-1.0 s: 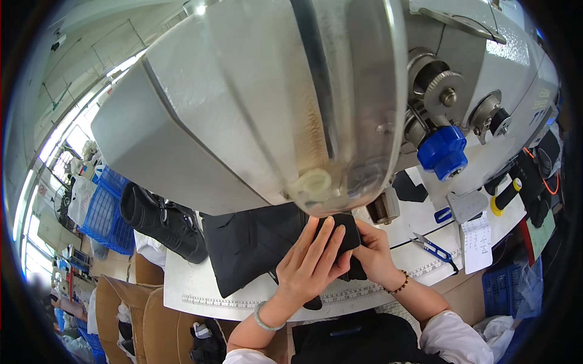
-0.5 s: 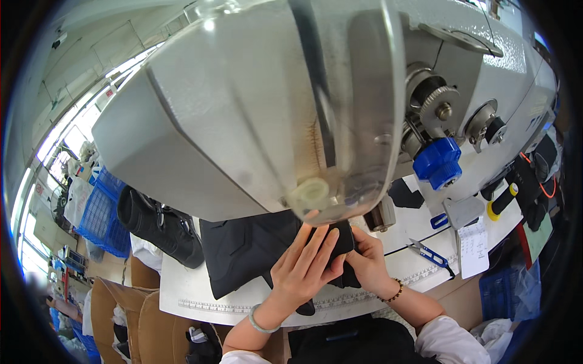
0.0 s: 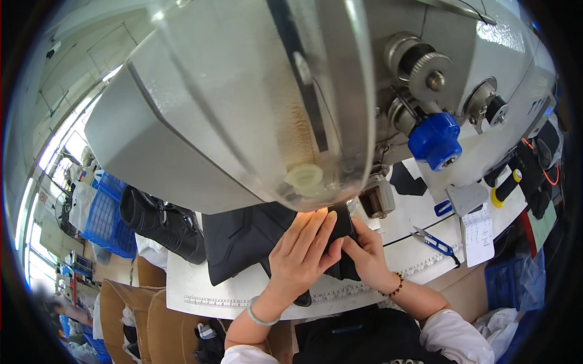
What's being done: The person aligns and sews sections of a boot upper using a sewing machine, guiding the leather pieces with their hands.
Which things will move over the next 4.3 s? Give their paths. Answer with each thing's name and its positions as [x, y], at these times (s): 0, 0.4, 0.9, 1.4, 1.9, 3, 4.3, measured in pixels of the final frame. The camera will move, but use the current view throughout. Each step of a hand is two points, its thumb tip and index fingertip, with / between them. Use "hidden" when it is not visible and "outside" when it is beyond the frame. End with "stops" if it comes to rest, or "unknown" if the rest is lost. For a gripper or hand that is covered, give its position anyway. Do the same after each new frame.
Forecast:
black leather boot upper: [273, 238] [278, 240] [278, 238] [273, 242] [272, 230] [286, 218] [284, 230]
left hand: [333, 237]/[331, 215] [332, 239]/[331, 219] [331, 237]/[337, 217] [331, 239]/[337, 220] [325, 242]/[329, 217] [325, 243]/[331, 224] [317, 227]/[322, 220]
right hand: [339, 237]/[333, 227] [333, 238]/[329, 224] [332, 239]/[330, 229] [336, 242]/[330, 228] [328, 241]/[322, 229] [305, 274]/[308, 245] [354, 189]/[349, 183]

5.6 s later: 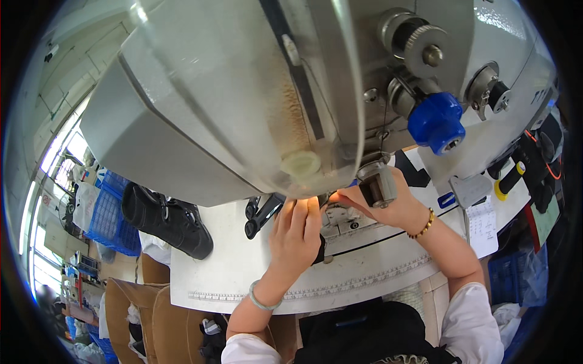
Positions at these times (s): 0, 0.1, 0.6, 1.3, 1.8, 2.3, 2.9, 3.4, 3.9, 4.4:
black leather boot upper: [284, 211] [283, 212] [282, 216] [283, 219] [278, 209] [281, 210] [281, 215] [279, 213] [276, 235] [274, 241]
left hand: [319, 210]/[312, 198] [316, 209]/[310, 198] [308, 218]/[316, 208] [304, 211]/[310, 204] [301, 207]/[311, 197] [302, 206]/[310, 197] [291, 219]/[300, 196] [293, 223]/[303, 190] [327, 233]/[306, 199] [319, 231]/[302, 203]
right hand: [348, 202]/[347, 191] [349, 198]/[346, 189] [364, 185]/[353, 172] [361, 182]/[353, 174] [364, 179]/[356, 171] [359, 178]/[355, 171] [351, 175]/[347, 167] [354, 177]/[350, 170] [343, 166]/[341, 176] [329, 226]/[328, 215]

